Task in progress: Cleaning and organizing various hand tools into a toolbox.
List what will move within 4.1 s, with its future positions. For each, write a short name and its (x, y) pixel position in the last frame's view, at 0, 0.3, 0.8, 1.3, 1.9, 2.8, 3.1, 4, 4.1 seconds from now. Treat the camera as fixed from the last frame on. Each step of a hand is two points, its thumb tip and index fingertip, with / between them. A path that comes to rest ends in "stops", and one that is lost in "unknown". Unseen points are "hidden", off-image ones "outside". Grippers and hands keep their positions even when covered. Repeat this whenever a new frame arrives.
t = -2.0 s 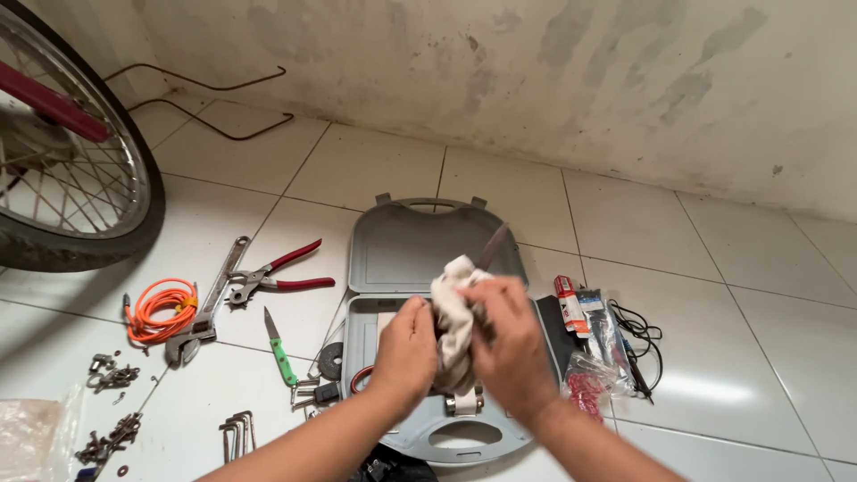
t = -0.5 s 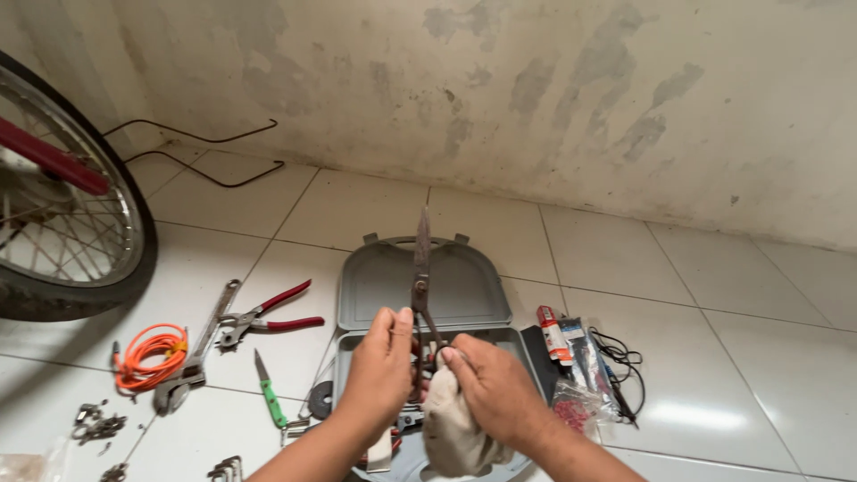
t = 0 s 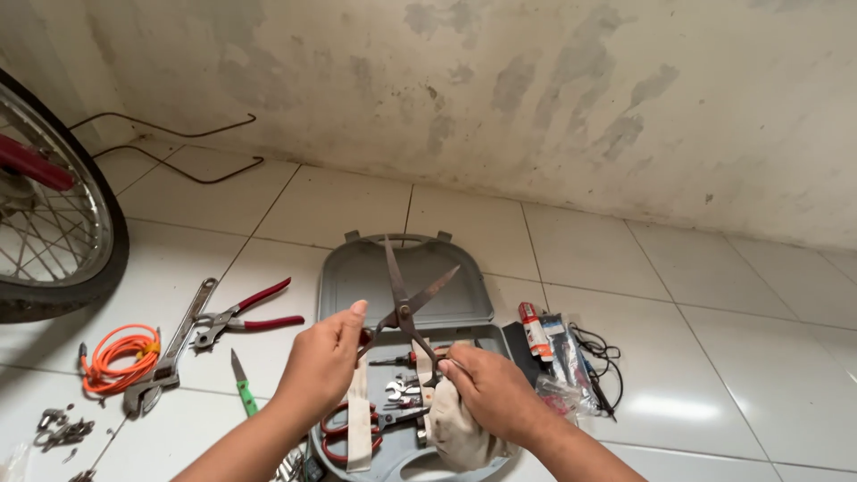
dark metal scissors: (404, 311) (396, 309) (414, 322) (424, 362) (411, 333) (456, 327) (462, 330) (411, 326) (426, 328)
off-white cleaning rag: (459, 426) (450, 428) (413, 317) (430, 318) (423, 409) (433, 372) (437, 367) (482, 323) (443, 335)
left hand: (365, 307)/(356, 347) (378, 324)/(384, 353) (396, 360)/(401, 371) (402, 363)/(398, 386) (374, 339)/(393, 367) (412, 366)/(389, 352) (397, 358)/(405, 373) (362, 351)/(372, 361) (374, 357)/(380, 368)
right hand: (443, 365)/(458, 373) (432, 366)/(433, 367) (420, 363)/(406, 338) (456, 337)/(442, 320) (423, 359)/(407, 370) (456, 335)/(426, 337) (467, 335)/(434, 339) (486, 327)/(482, 323) (439, 363)/(436, 342)

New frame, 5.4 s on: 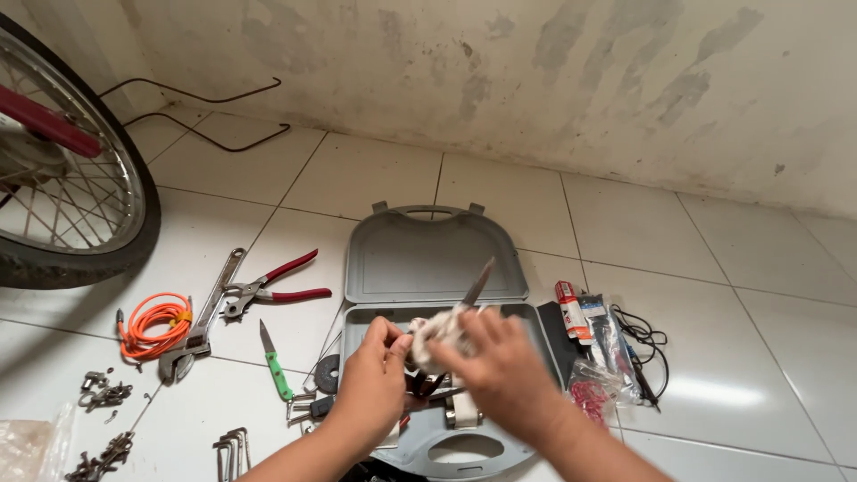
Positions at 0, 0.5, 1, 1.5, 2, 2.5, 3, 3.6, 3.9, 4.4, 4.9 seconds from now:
dark metal scissors: (459, 312) (451, 306) (457, 312) (464, 333) (460, 332) (452, 324) (460, 308) (462, 306) (465, 304) (485, 302) (458, 312)
off-white cleaning rag: (441, 339) (436, 375) (516, 285) (535, 286) (554, 287) (537, 351) (456, 383) (467, 374) (464, 374) (470, 366) (474, 378)
left hand: (409, 334)/(409, 347) (395, 325)/(400, 335) (398, 332)/(401, 342) (395, 343)/(401, 359) (389, 339)/(396, 357) (380, 337)/(386, 356) (384, 334)/(392, 347) (389, 329)/(392, 355) (416, 349)/(407, 344) (430, 404)/(435, 397) (399, 335)/(405, 332)
right hand: (466, 357)/(444, 333) (448, 397)/(434, 376) (526, 315)/(519, 285) (531, 317)/(517, 284) (556, 310)/(547, 270) (551, 331)/(539, 322) (469, 347)/(448, 333) (465, 350)/(455, 327) (472, 339)/(459, 320) (490, 331)/(476, 316) (474, 350)/(457, 330)

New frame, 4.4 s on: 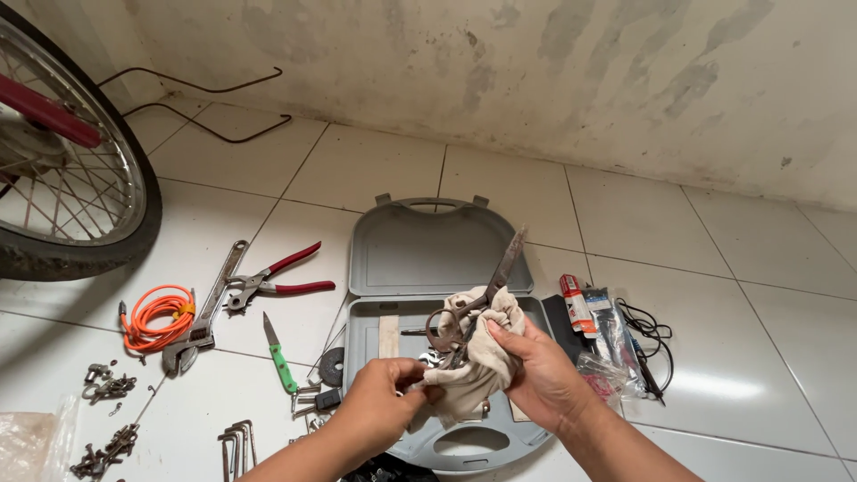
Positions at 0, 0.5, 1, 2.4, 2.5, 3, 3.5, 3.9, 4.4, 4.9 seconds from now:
dark metal scissors: (490, 292) (463, 301) (416, 331) (381, 298) (375, 299) (375, 304) (375, 308) (418, 330) (436, 307) (442, 316)
off-white cleaning rag: (475, 355) (480, 367) (469, 386) (430, 379) (446, 372) (414, 358) (385, 450) stops
left hand: (434, 393)/(439, 386) (405, 324)/(409, 322) (416, 307)/(428, 319) (359, 279)/(375, 282) (348, 278)/(363, 283) (365, 283)/(374, 294) (365, 286)/(374, 291) (414, 302)/(421, 313) (418, 360)/(413, 370) (405, 375)/(407, 377)
right hand: (495, 321)/(481, 306) (480, 339)/(462, 319) (452, 365)/(434, 346) (443, 349)/(433, 330) (449, 354)/(440, 331) (443, 402)/(425, 371) (440, 372)/(440, 364) (427, 372)/(419, 358) (434, 342)/(425, 324) (439, 355)/(432, 338)

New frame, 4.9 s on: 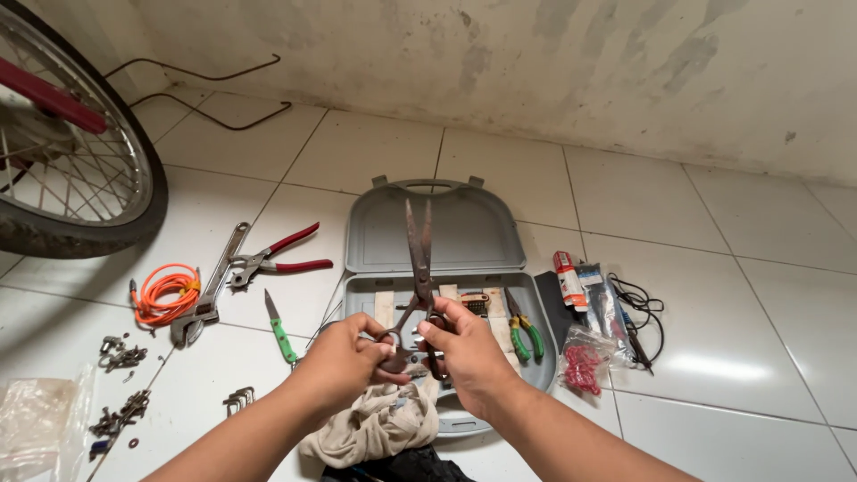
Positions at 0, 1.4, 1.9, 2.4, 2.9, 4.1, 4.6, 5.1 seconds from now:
dark metal scissors: (423, 288) (428, 301) (444, 299) (451, 323) (448, 323) (404, 313) (412, 316) (412, 320)
left hand: (389, 343)/(391, 345) (373, 303)/(380, 308) (365, 318)/(364, 320) (371, 323)/(365, 325) (385, 336)/(379, 334) (379, 341)/(379, 331) (382, 341)/(380, 329) (369, 343)/(369, 331)
right hand: (421, 324)/(415, 309) (452, 303)/(437, 282) (462, 309)/(459, 292) (453, 339)/(459, 327) (457, 337)/(460, 323) (416, 325)/(408, 304) (474, 312)/(465, 303) (472, 329)/(459, 322)

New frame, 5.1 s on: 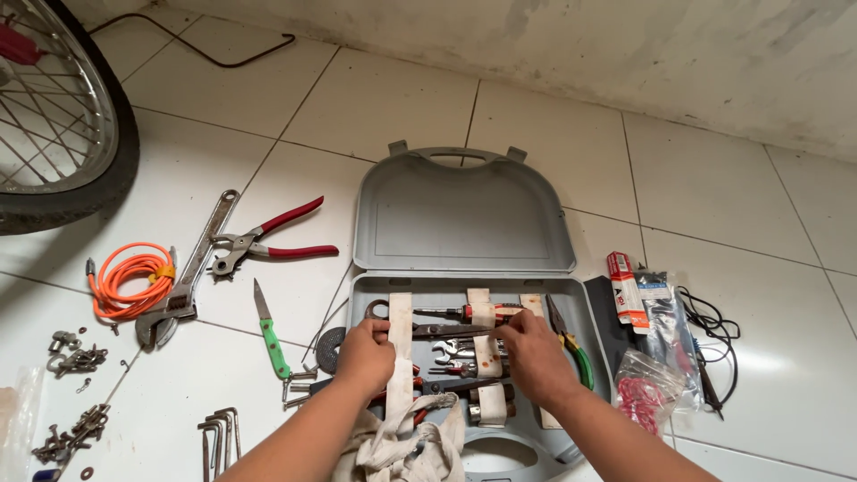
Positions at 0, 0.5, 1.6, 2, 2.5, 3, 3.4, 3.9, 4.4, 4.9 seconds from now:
dark metal scissors: (439, 331) (414, 336) stops
off-white cleaning rag: (406, 446) (406, 446) (406, 446) (406, 446) (406, 446) (406, 446) (406, 446) (406, 446) (349, 431) (397, 442)
red-handled hole punch pliers: (257, 242) (257, 242) (257, 242) (257, 242) (257, 242) (260, 249) (263, 257) (268, 262) (320, 202) (376, 211)
left hand: (385, 347)/(385, 331) (406, 365)/(400, 324) (374, 340)/(373, 291) (325, 304)/(311, 260) (320, 293)/(318, 245) (326, 283)/(312, 265) (315, 292)/(298, 287) (288, 284)/(285, 287) (332, 255)/(326, 264) (358, 261)/(367, 280)
right hand: (510, 347)/(494, 335) (526, 365)/(487, 311) (517, 346)/(505, 301) (506, 351)/(492, 309) (494, 346)/(487, 323) (501, 347)/(491, 327) (503, 350)/(497, 335) (512, 351)/(501, 335) (383, 456)/(360, 440) (474, 400)/(469, 378)

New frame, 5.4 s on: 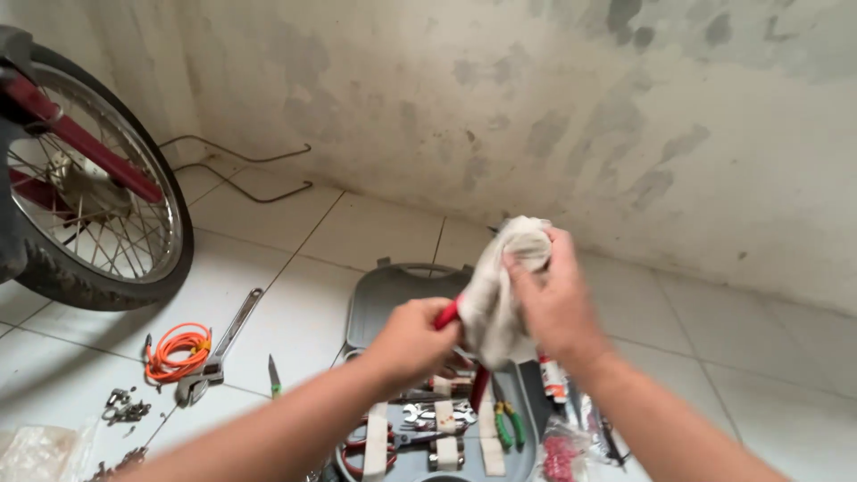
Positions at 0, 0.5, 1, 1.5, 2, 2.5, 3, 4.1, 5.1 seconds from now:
off-white cleaning rag: (502, 288) (529, 308) (469, 291) (547, 282) (573, 281) (608, 286) (484, 292) (486, 318) (483, 309)
red-handled hole punch pliers: (479, 305) (506, 326) (466, 320) (507, 332) (490, 324) (480, 307) (438, 274) stops
left hand: (464, 327)/(472, 331) (491, 364)/(491, 375) (446, 368)/(446, 373) (491, 367)/(488, 378) (468, 366)/(460, 376) (448, 340)/(440, 375) (420, 302)/(415, 355) (416, 297)/(424, 342) (417, 301)/(424, 353)
right hand: (516, 254)/(534, 240) (542, 268)/(552, 264) (503, 282)/(493, 261) (558, 268)/(574, 262) (615, 245)/(595, 238) (600, 243)/(603, 243) (452, 316)/(460, 275) (466, 289)/(467, 276) (465, 291)/(467, 283)

